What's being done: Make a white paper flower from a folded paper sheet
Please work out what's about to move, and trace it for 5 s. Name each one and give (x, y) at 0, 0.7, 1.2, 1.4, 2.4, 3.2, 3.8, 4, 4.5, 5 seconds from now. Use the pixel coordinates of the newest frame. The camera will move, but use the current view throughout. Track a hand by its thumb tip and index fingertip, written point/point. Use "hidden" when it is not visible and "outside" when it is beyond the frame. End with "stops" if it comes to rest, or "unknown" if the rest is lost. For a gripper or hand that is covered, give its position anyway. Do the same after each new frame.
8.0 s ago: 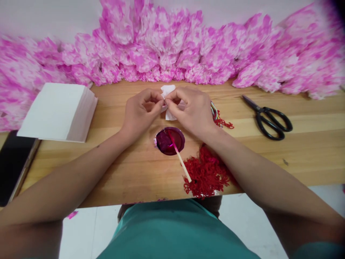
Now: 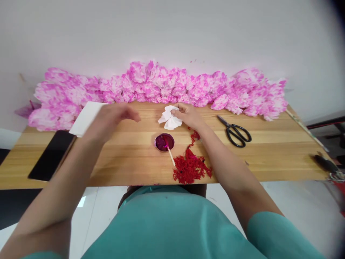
white folded paper flower: (170, 117) (160, 106) (162, 106) (163, 108) (168, 117) stops
left hand: (140, 112)/(142, 117) (158, 106)/(159, 116) (159, 107)/(164, 120) (161, 108)/(165, 122) (167, 117)/(168, 119) (167, 116)/(169, 119) (167, 116)/(169, 118) (167, 115)/(168, 117) (165, 116)/(165, 118) (164, 117)/(166, 118)
right hand: (171, 112)/(169, 111) (171, 115)/(169, 125) (203, 191)/(197, 190) (170, 113)/(172, 110) (169, 114)/(169, 111) (170, 115)/(169, 116) (170, 115)/(170, 117) (172, 117)/(167, 116) (169, 117)/(164, 117) (170, 116)/(168, 117)

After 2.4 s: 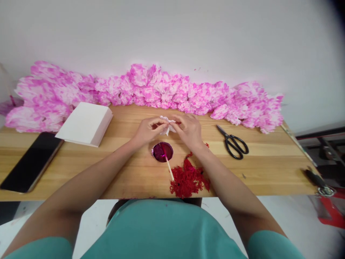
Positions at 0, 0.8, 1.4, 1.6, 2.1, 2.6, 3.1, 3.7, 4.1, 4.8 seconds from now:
right hand: (170, 122)/(169, 118) (170, 122)/(169, 123) (170, 123)/(170, 124) (172, 125)/(167, 123) (169, 125)/(163, 124) (170, 123)/(168, 124) (169, 125)/(167, 126) (169, 124)/(167, 125) (169, 126)/(167, 127) (172, 123)/(170, 127)

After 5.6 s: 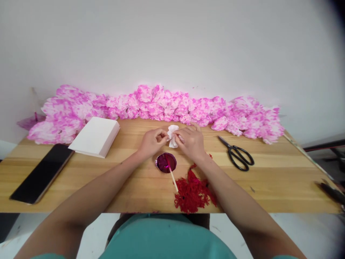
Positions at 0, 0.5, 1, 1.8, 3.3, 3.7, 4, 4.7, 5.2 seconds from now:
left hand: (167, 138)/(167, 138) (162, 127)/(163, 137) (169, 131)/(166, 142) (166, 129)/(169, 139) (168, 137)/(170, 138) stops
right hand: (176, 135)/(174, 137) (208, 219)/(204, 207) (190, 161)/(194, 168) (173, 137)/(170, 138) stops

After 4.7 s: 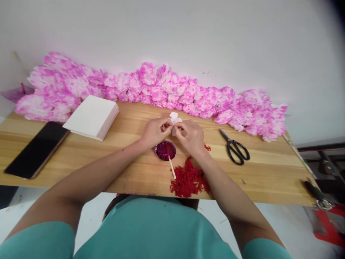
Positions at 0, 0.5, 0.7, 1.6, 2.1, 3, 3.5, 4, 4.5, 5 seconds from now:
left hand: (171, 128)/(171, 129) (171, 128)/(171, 129) (171, 127)/(171, 129) (171, 128)/(171, 129) (171, 126)/(170, 125) (170, 126)/(170, 127) (171, 123)/(168, 124) (168, 122)/(167, 123) (171, 124)/(170, 124) (171, 119)/(171, 124)
right hand: (175, 127)/(173, 129) (175, 127)/(173, 129) (175, 127)/(173, 129) (175, 126)/(174, 128) (177, 125)/(175, 128) (176, 124)/(175, 123) (179, 122)/(176, 123) (182, 121)/(180, 122) (176, 121)/(174, 121) (178, 116)/(175, 116)

